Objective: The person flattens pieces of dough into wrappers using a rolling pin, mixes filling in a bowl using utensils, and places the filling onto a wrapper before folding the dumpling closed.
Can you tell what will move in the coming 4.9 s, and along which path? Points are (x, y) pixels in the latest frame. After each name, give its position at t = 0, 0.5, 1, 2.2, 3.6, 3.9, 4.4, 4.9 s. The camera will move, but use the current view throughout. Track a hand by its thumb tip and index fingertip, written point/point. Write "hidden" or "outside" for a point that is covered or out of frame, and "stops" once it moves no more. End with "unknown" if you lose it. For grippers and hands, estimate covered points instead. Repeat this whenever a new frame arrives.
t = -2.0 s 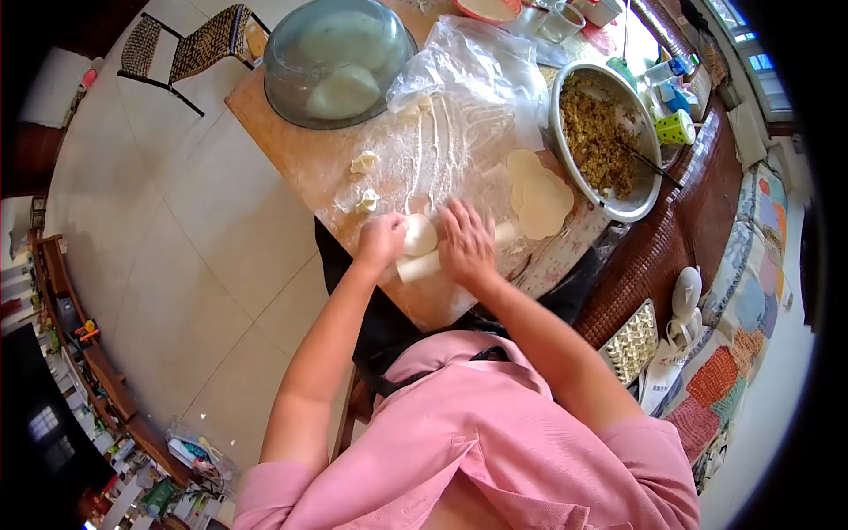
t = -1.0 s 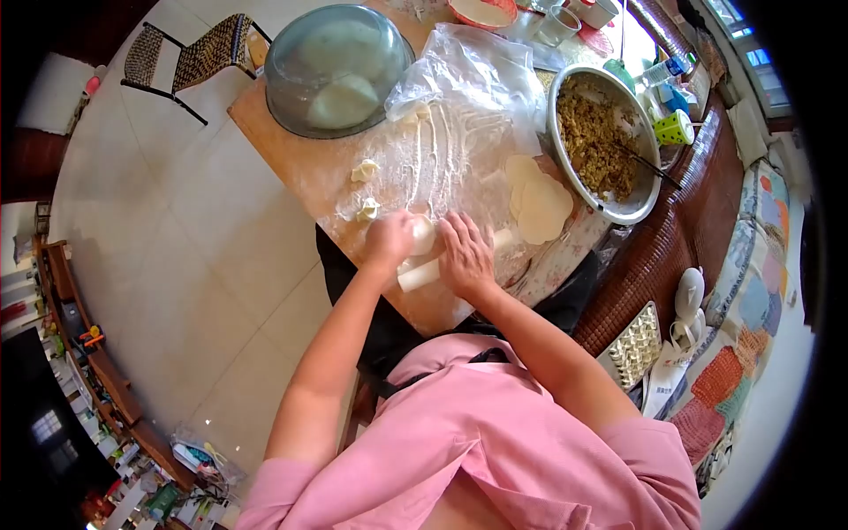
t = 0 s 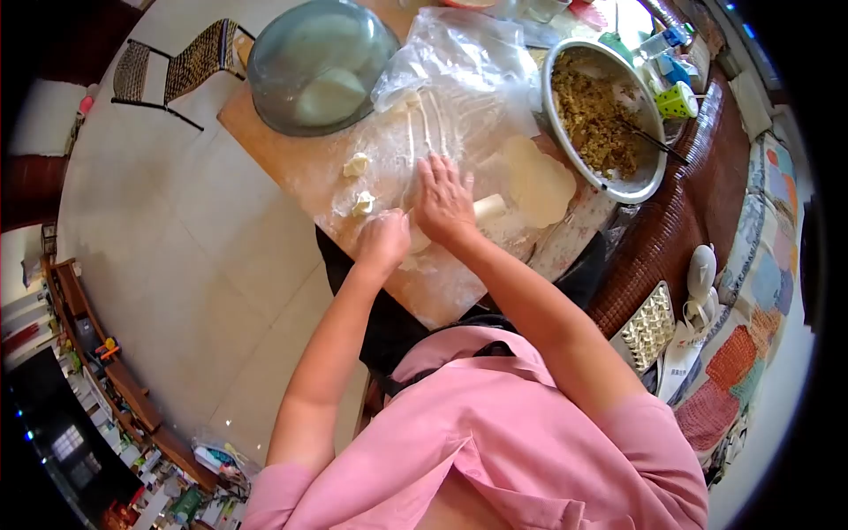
white rolling pin: (450, 225) (456, 253) (457, 251) (458, 252) (463, 244) (467, 261) (463, 250) (459, 233)
round dough wrapper: (412, 98) (412, 98) hidden hidden (432, 240) (430, 245) (431, 241) (431, 229)
clear plastic bag: (460, 62) (460, 62) (463, 59) (462, 86) stops
left hand: (406, 222)/(399, 221) (419, 208)/(411, 199) (428, 113)/(421, 92) (428, 211)/(426, 202) (430, 239)/(425, 240) (429, 240)/(425, 240) (422, 234)/(418, 236) (424, 227)/(415, 229)
right hand: (423, 199)/(424, 167) (440, 259)/(439, 230) (436, 257)/(436, 230) (442, 258)/(439, 238) (446, 226)/(448, 192) (462, 253)/(462, 218) (452, 228)/(450, 199) (437, 205)/(441, 173)

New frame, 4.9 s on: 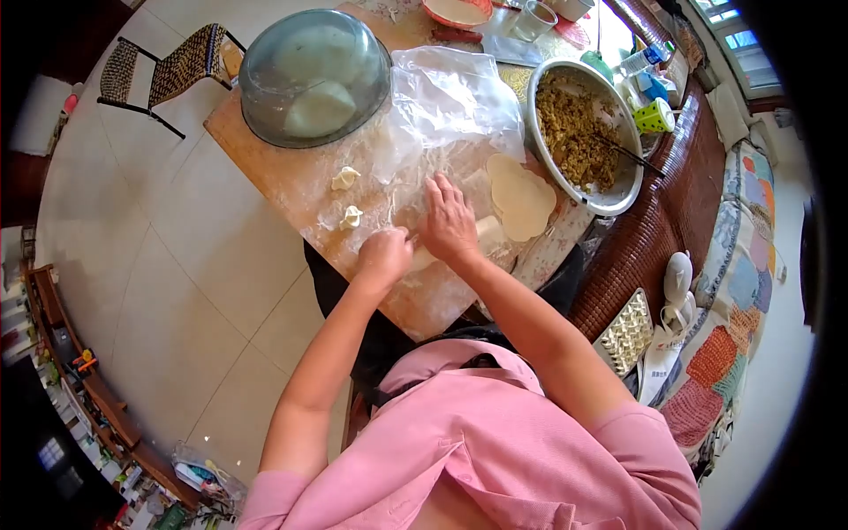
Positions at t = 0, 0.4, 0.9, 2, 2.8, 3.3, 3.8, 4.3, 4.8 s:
white rolling pin: (445, 246) (443, 243) (446, 259) (443, 253) (444, 262) (443, 260) (441, 249) (446, 269) (448, 265)
round dough wrapper: (417, 242) (417, 240) (415, 246) (415, 238) (406, 244) (408, 244) (406, 236) (396, 227) (516, 213)
left hand: (410, 241)/(401, 243) (408, 236)/(405, 235) (402, 232)/(401, 230) (403, 229)/(401, 225) (391, 227)/(389, 228) (399, 232)/(398, 233) (395, 242)/(392, 243) (402, 227)/(393, 228) (458, 162)/(452, 158)
right hand: (424, 219)/(428, 187) (420, 203)/(426, 177) (438, 237)/(435, 208) (437, 228)/(432, 200) (436, 246)/(434, 219) (433, 242)/(430, 214) (427, 233)/(425, 199) (438, 273)/(435, 245) (432, 272)/(433, 247)

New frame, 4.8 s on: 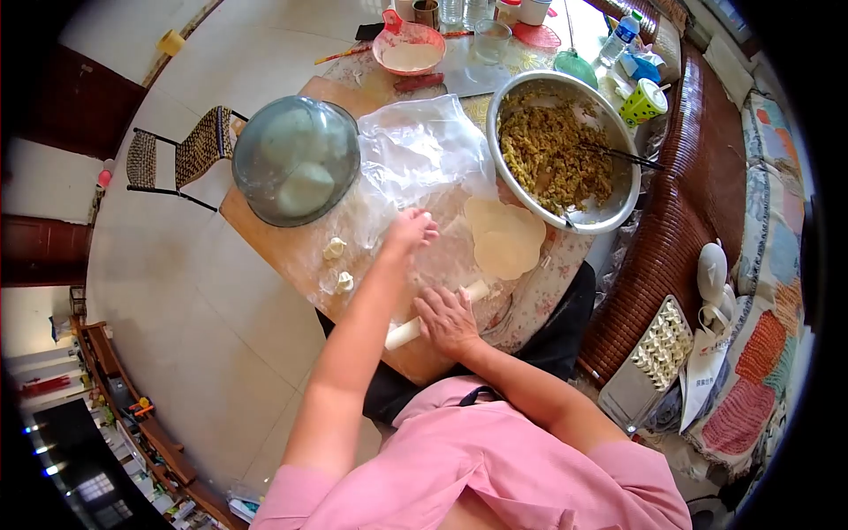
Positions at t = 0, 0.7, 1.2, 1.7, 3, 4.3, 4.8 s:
white rolling pin: (437, 314) (436, 314) (438, 318) (437, 317) (423, 299) (432, 313) (423, 296)
left hand: (431, 215)/(429, 211) (369, 205)/(367, 196) (413, 274)/(404, 253) (425, 252)/(414, 227) (402, 292)/(401, 291) (389, 296)/(389, 295) (394, 297)/(393, 297)
right hand: (422, 322)/(420, 299) (422, 323)/(418, 303) (425, 328)/(421, 310) (426, 326)/(424, 310) (409, 273)/(403, 246) (421, 297)/(414, 273) (403, 278)/(399, 253)

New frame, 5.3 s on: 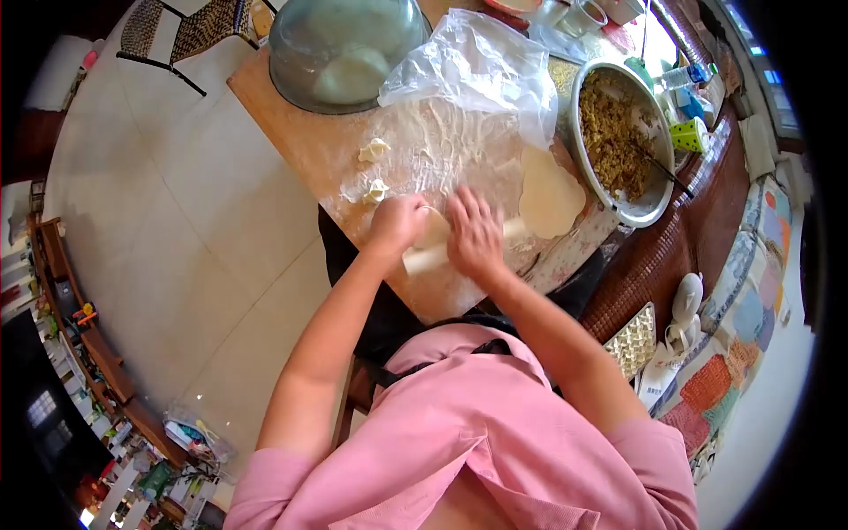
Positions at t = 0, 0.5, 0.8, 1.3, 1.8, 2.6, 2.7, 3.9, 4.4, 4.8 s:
white rolling pin: (464, 246) (463, 245) (467, 252) (464, 228) (464, 242) (472, 265) (473, 266) (463, 107) stops
round dough wrapper: (432, 228) (429, 227) (425, 221) (431, 221) (435, 225) (418, 227) (414, 226) (443, 201) (456, 253) (457, 256)
left hand: (424, 210)/(420, 208) (415, 223)/(413, 222) (413, 213)/(413, 210) (424, 217)/(420, 212) (424, 221)/(417, 214) (413, 228)/(406, 223) (404, 219)/(404, 211) (426, 186)/(441, 178) (447, 234)/(456, 228) (451, 242)/(457, 233)
right hand: (457, 222)/(454, 195) (453, 220)/(451, 189) (455, 239)/(455, 210) (444, 201)/(445, 171) (445, 225)/(453, 190) (461, 278)/(464, 246) (467, 281)/(464, 250) (537, 245)/(543, 227) (621, 226)/(607, 224) (559, 218)/(580, 199)

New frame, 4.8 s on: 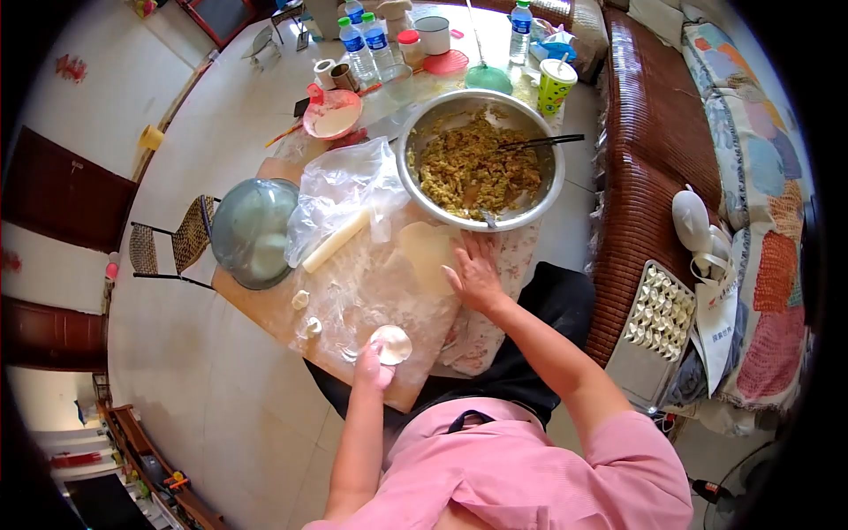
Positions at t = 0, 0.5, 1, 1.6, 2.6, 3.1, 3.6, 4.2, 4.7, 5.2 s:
round dough wrapper: (390, 344) (388, 351) (442, 326) (377, 330) (385, 359) stops
pile of dough wrappers: (433, 257) (363, 267) (344, 281) stops
metal bowl of filling: (480, 160) (480, 160) (480, 160) (493, 183) (448, 257) (448, 255) (448, 252) stops
black chopsticks: (542, 142) (542, 142) (542, 142) (542, 142) (542, 142) (515, 224) (524, 239) (472, 314) (487, 296) (451, 282)
metal filling spoon: (490, 220) (490, 220) (490, 220) (490, 220) (490, 220) (490, 220) (437, 324) (375, 236) stops
left hand: (379, 337)/(386, 327) (377, 344)/(385, 333) (431, 318)/(440, 311) (364, 322)/(373, 312) (380, 349)/(380, 339) (406, 347)/(402, 336) (474, 341)/(478, 326) (358, 252)/(362, 245) stops
right hand: (445, 270)/(456, 242) (361, 274)/(371, 249) (505, 236)/(499, 241) (529, 236)/(520, 240) (533, 277)/(537, 274) (531, 221)/(534, 209) (512, 236)/(512, 235) (460, 323)/(455, 318) (478, 302)/(475, 297) (443, 294)/(437, 287)

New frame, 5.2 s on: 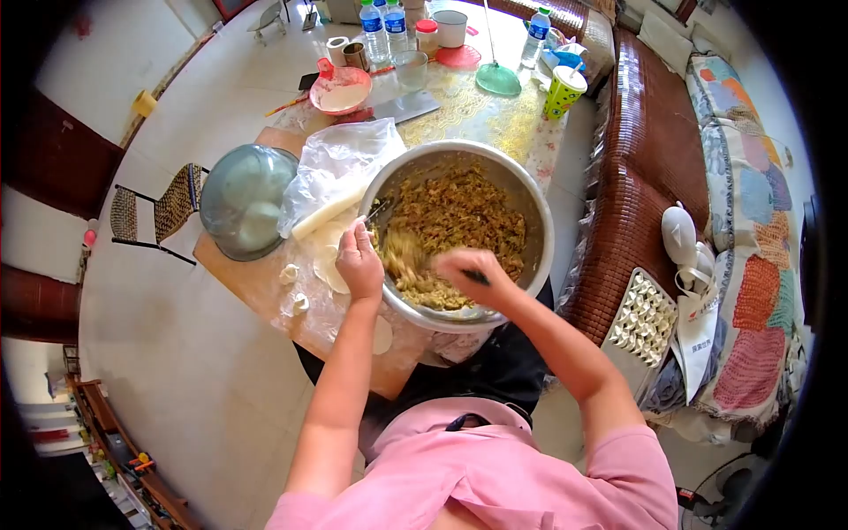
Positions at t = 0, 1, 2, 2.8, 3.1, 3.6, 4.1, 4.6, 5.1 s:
black chopsticks: (450, 266) (459, 223) (438, 166) (531, 275) (523, 220) (514, 202) (567, 275) (475, 230) (482, 219)
right hand: (448, 275)/(442, 268) (454, 218)/(450, 214) (427, 169)/(428, 173) (526, 262)/(520, 271) (504, 215)/(501, 213) (500, 197)/(498, 197) (561, 265)/(557, 274) (459, 230)/(458, 225) (473, 222)/(470, 216)

